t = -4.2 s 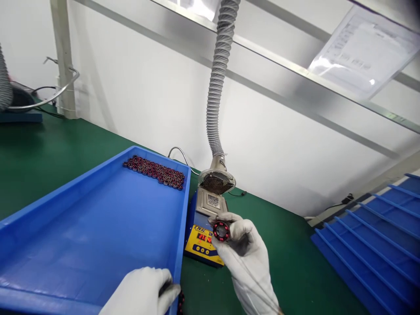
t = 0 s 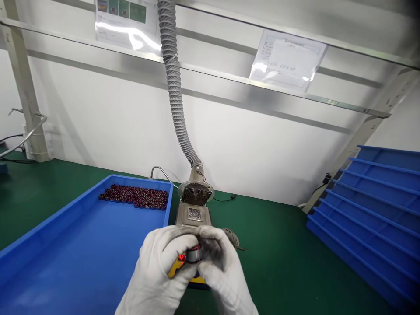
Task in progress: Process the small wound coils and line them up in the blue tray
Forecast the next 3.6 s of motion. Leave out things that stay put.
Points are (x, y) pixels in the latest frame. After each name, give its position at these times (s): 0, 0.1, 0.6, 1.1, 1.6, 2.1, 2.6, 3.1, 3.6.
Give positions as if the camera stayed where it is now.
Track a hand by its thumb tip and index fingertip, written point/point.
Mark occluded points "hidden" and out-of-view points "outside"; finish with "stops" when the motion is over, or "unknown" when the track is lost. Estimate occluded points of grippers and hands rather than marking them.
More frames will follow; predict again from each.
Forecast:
small red wound ring coil: (193, 254) (196, 256) (199, 249) (188, 258) (184, 256) (192, 246) (184, 260) stops
left hand: (196, 261)/(196, 242) (195, 262)/(197, 245) (186, 255)/(194, 244) (166, 238)/(171, 241) (177, 248)/(178, 241) (185, 260)/(190, 232) (174, 253)/(174, 239) (175, 257)/(181, 254) (184, 242)/(186, 232)
right hand: (203, 263)/(199, 241) (196, 268)/(198, 249) (197, 254)/(199, 237) (193, 259)/(192, 245) (187, 256)/(189, 245) (203, 242)/(194, 234) (190, 255)/(183, 245) (189, 257)/(189, 247) (181, 263)/(181, 270)

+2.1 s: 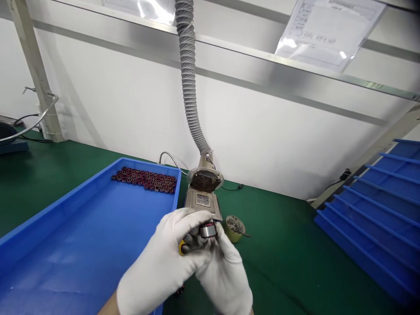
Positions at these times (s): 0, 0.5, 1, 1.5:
small red wound ring coil: (207, 229) (199, 241) stops
left hand: (199, 241)/(205, 215) (190, 234)/(190, 221) (191, 238)/(197, 235) (200, 224)/(201, 216)
right hand: (219, 226)/(209, 218) (206, 237)/(198, 228) (205, 239)/(204, 229) (194, 243)/(197, 250)

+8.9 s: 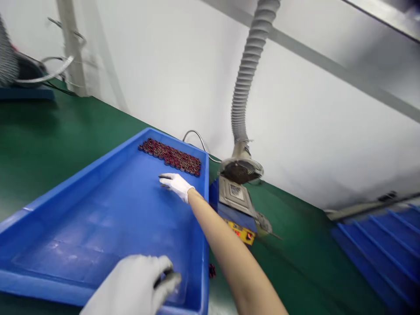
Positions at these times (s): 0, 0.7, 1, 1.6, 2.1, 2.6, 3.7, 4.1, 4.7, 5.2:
small red wound ring coil: hidden (232, 263) (347, 274) (316, 263) (325, 283) (320, 260) (315, 261) (312, 280) (292, 251) (306, 263)
left hand: (174, 276)/(171, 282) (183, 264)/(178, 257) (313, 278)/(352, 259) (299, 264)/(314, 250) (308, 269)/(328, 269) (296, 265)/(321, 250) (297, 261)/(328, 250) (329, 259)/(316, 261) (306, 247)/(290, 215) (297, 248)/(290, 230)
right hand: (161, 181)/(159, 178) (229, 268)/(230, 265) (381, 282)/(348, 243) (340, 263)/(308, 241) (332, 277)/(333, 283) (343, 278)/(307, 244) (342, 264)/(314, 244) (335, 287)/(306, 260) (279, 256)/(312, 268) (285, 261)/(313, 280)

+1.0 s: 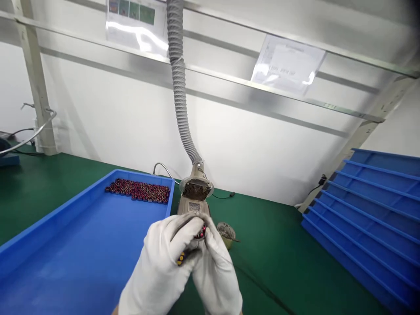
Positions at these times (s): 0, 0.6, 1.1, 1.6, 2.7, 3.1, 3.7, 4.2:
small red wound ring coil: (199, 232) (190, 233) (191, 243) (193, 230) (190, 232) (180, 242) (187, 232) (187, 236)
left hand: (191, 244)/(197, 221) (186, 238)/(188, 225) (188, 239)/(194, 234) (186, 240)/(193, 223) (186, 237)/(193, 221) (168, 221)/(168, 225) (173, 222)/(172, 207) (181, 227)/(179, 217)
right hand: (209, 229)/(204, 214) (196, 227)/(189, 221) (195, 237)/(195, 241) (193, 234)/(190, 223) (200, 228)/(194, 222) (187, 240)/(183, 232) (182, 239)/(193, 238) (184, 241)/(186, 244)

